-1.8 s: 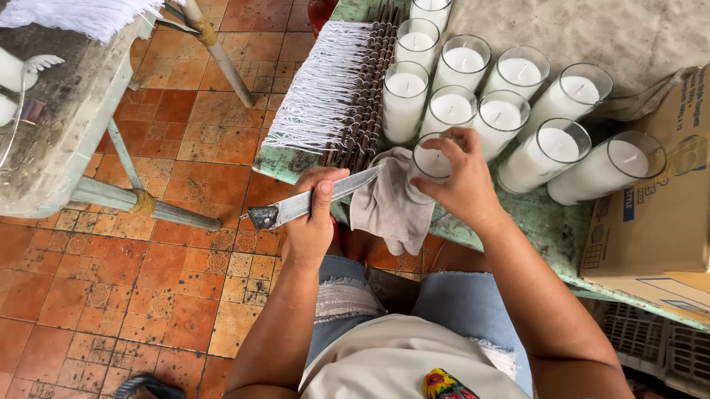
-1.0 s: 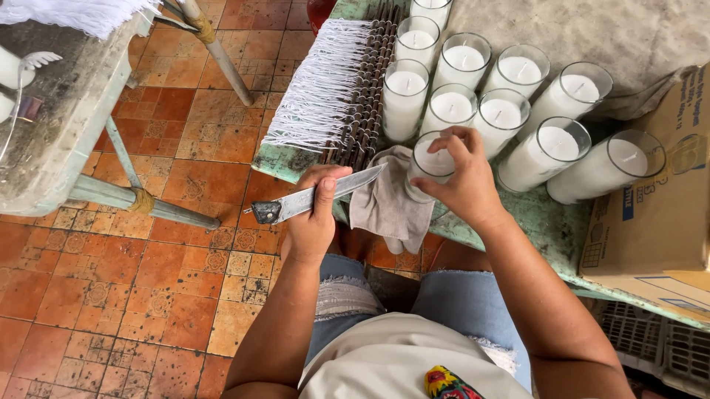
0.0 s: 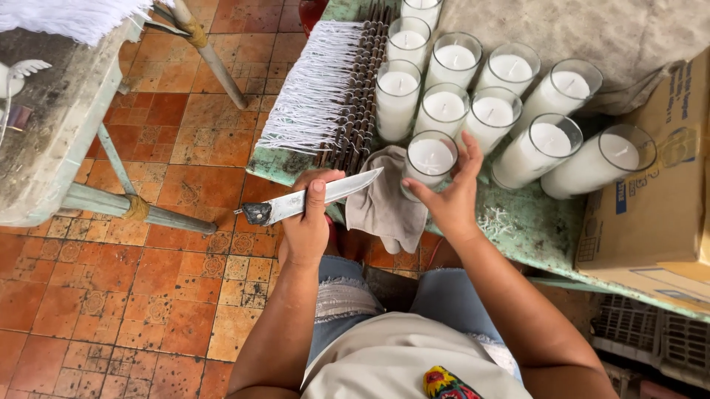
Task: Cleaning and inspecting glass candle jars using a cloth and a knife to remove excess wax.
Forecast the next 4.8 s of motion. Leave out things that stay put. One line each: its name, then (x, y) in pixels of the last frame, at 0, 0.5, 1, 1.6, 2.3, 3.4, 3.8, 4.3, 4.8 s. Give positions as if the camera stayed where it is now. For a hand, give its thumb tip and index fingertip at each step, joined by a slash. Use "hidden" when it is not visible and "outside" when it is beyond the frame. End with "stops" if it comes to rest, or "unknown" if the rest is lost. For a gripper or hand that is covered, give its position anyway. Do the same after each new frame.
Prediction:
knife with black handle: (312, 197) (308, 194) (319, 196) (309, 193) (353, 208) (356, 213) (299, 192) (323, 198) (302, 194)
white candle in glass jar: (427, 166) (467, 203) (517, 217) (441, 198) (409, 194) (410, 191) (462, 199) (499, 203) (449, 205)
left hand: (316, 181)/(337, 178) (305, 178)/(326, 172) (317, 178)/(338, 173) (306, 178)/(326, 169) (398, 215)/(402, 206) (396, 211)/(404, 210) (304, 174)/(334, 163) (330, 179)/(356, 169) (299, 178)/(324, 163)
right hand: (405, 182)/(470, 133) (504, 192)/(487, 186) (525, 208)/(497, 205) (429, 206)/(465, 170) (389, 212)/(415, 162) (386, 211)/(420, 163) (500, 190)/(499, 193) (529, 204)/(494, 201) (478, 198)/(488, 188)

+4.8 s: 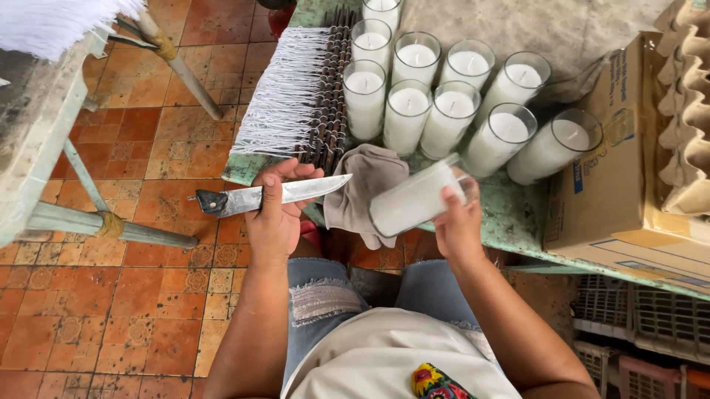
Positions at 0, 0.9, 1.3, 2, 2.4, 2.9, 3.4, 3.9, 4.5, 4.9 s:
knife with black handle: (274, 194) (312, 198) (315, 191) (340, 179) (355, 158) (355, 135) (364, 136) (362, 142) (349, 147) (333, 152)
white candle in glass jar: (422, 197) (376, 187) (375, 187) (366, 183) (361, 176) (360, 176) (362, 178) stops
left hand: (270, 178)/(294, 162) (346, 183)/(355, 169) (345, 177)/(356, 166) (366, 171)/(373, 161) (364, 158)/(366, 158) (372, 148)/(362, 156) (374, 147)/(364, 150) (370, 149)/(362, 151) (363, 150)/(354, 149) (358, 148)/(355, 146)
right hand: (447, 189)/(457, 179) (363, 205)/(387, 159) (363, 203)/(385, 161) (353, 197)/(374, 152) (351, 191)/(364, 147) (350, 194)/(366, 150) (350, 195)/(367, 149) (348, 198)/(375, 159) (348, 199)/(379, 164) (349, 197)/(382, 164)

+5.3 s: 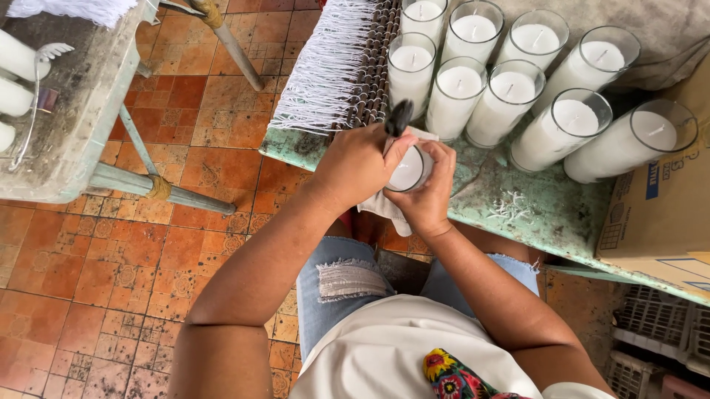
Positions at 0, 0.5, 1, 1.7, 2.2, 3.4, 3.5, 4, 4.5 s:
knife with black handle: (394, 131) (345, 125) (385, 143) (348, 164) (314, 159) (297, 175) (311, 172) (465, 247) (341, 179)
white candle in glass jar: (405, 170) (466, 195) (518, 200) (462, 172) (428, 140) (444, 165) (456, 180) (509, 189) (480, 189)
left hand: (410, 138)/(401, 136) (344, 94)/(369, 99) (393, 119)/(416, 119) (348, 138)/(378, 136) (293, 143)/(325, 129) (298, 151)/(316, 137) (321, 151)/(335, 133) (469, 217)/(511, 191) (357, 152)/(369, 123)
right hand: (387, 182)/(425, 148) (504, 179)/(491, 175) (546, 194)/(518, 185) (425, 189)/(484, 151) (400, 154)/(465, 121) (425, 172)/(471, 139) (475, 174)/(498, 165) (546, 192)/(504, 179) (533, 170)/(488, 171)

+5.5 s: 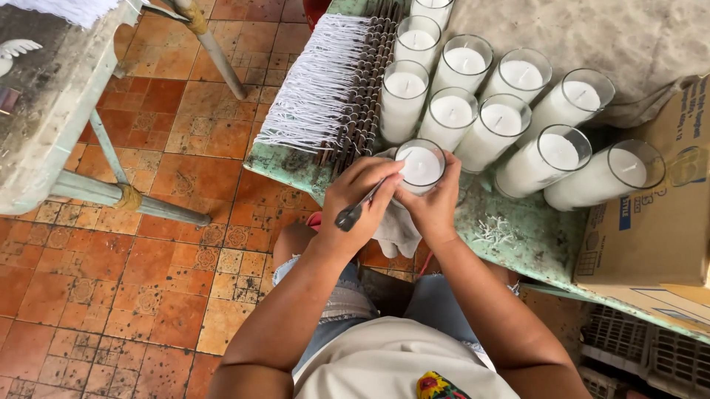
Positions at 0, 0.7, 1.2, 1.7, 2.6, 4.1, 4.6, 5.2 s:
knife with black handle: (364, 202) (381, 192) (375, 185) (376, 182) (377, 182) (384, 183) stops
white candle in glass jar: (418, 168) (417, 168) (418, 168) (419, 169) (418, 171) (427, 175) (430, 177) (431, 181)
left hand: (397, 176)/(401, 165) (411, 162)/(417, 160) (411, 157)/(417, 154) (412, 158)/(419, 156) (415, 160)/(420, 159) (422, 164)/(429, 165) stops
right hand: (386, 185)/(438, 154) (393, 187)/(426, 145) (394, 206)/(429, 139) (406, 204)/(408, 140) (411, 203)/(416, 135) (418, 210)/(431, 139) (425, 211)/(426, 143) (422, 215)/(433, 153)

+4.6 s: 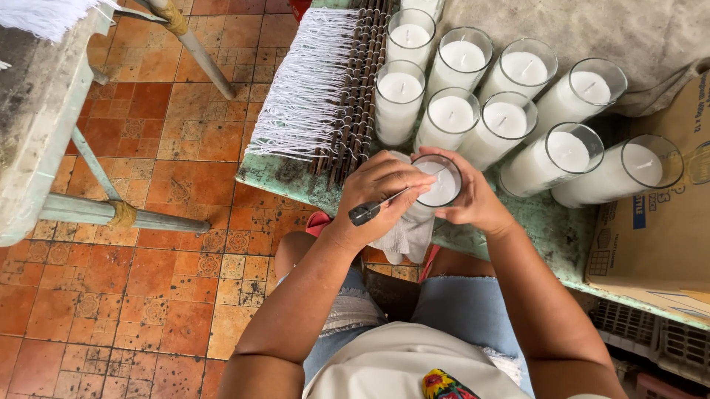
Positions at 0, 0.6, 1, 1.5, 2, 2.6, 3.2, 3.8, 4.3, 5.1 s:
knife with black handle: (384, 202) (385, 201) (386, 178) (320, 155) (413, 184) (415, 209) (415, 209) (415, 209) hidden hidden
white candle in glass jar: (433, 184) (434, 187) (433, 188) (432, 197) (475, 244) (509, 223) (529, 215) (458, 222) (426, 218) (429, 215)
left hand: (426, 182)/(431, 182) (429, 182)/(435, 182) (436, 186)/(440, 185) (353, 153)/(365, 152) (400, 203)/(412, 178) (500, 272)/(507, 212) (547, 307)/(579, 261) (387, 192)/(406, 174) (433, 243)/(449, 217) (409, 225)/(416, 207)
right hand: (430, 221)/(426, 147) (426, 223)/(434, 156) (447, 217)/(424, 156) (429, 239)/(424, 157) (454, 257)/(488, 208) (535, 218)/(501, 200) (540, 212)/(496, 201) (423, 250)/(472, 194) (405, 239)/(436, 190) (405, 237)/(438, 186)

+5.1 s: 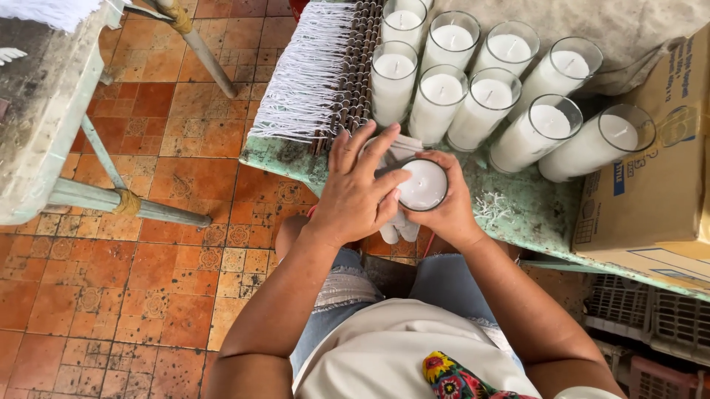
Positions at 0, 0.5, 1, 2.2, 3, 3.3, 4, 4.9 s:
white candle in glass jar: (419, 186) (416, 185) (414, 190) (419, 192) (421, 191) (422, 193) (421, 196) (494, 191)
left hand: (400, 191)/(407, 175) (395, 192)/(405, 167) (399, 193)/(403, 182) (400, 194)/(410, 180) (409, 211)/(419, 206) (420, 215)/(437, 196) (414, 215)/(427, 200) (462, 159)/(479, 140)
right hand: (397, 207)/(428, 158) (392, 204)/(429, 158) (388, 210)/(422, 165) (395, 211)/(429, 167) (400, 209)/(434, 165) (399, 216)/(434, 165) (398, 218)/(432, 167) (538, 193)/(497, 186)

